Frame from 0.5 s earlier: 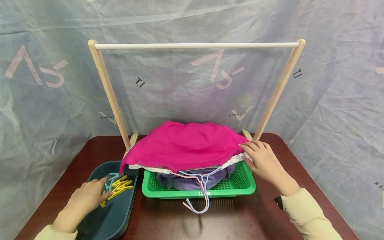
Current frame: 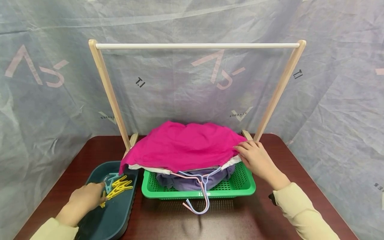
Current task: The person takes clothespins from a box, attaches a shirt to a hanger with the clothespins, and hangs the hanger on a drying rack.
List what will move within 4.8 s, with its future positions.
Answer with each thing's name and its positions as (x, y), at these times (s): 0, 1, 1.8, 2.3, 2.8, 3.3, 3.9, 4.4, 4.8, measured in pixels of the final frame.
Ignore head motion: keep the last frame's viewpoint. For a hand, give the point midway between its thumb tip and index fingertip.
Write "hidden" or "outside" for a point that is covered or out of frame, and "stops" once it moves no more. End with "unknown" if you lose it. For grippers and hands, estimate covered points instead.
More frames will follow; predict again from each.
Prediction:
yellow clothespin: (103, 203) hidden (98, 210) (97, 210) (95, 210) (100, 197) (106, 180) (106, 171) (114, 161)

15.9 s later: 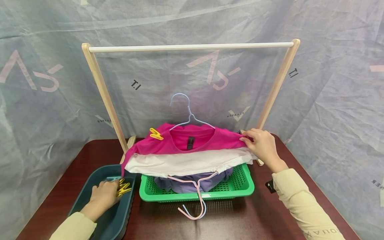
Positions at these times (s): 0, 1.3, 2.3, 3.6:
left hand: (119, 193) (111, 187) (117, 152) unknown

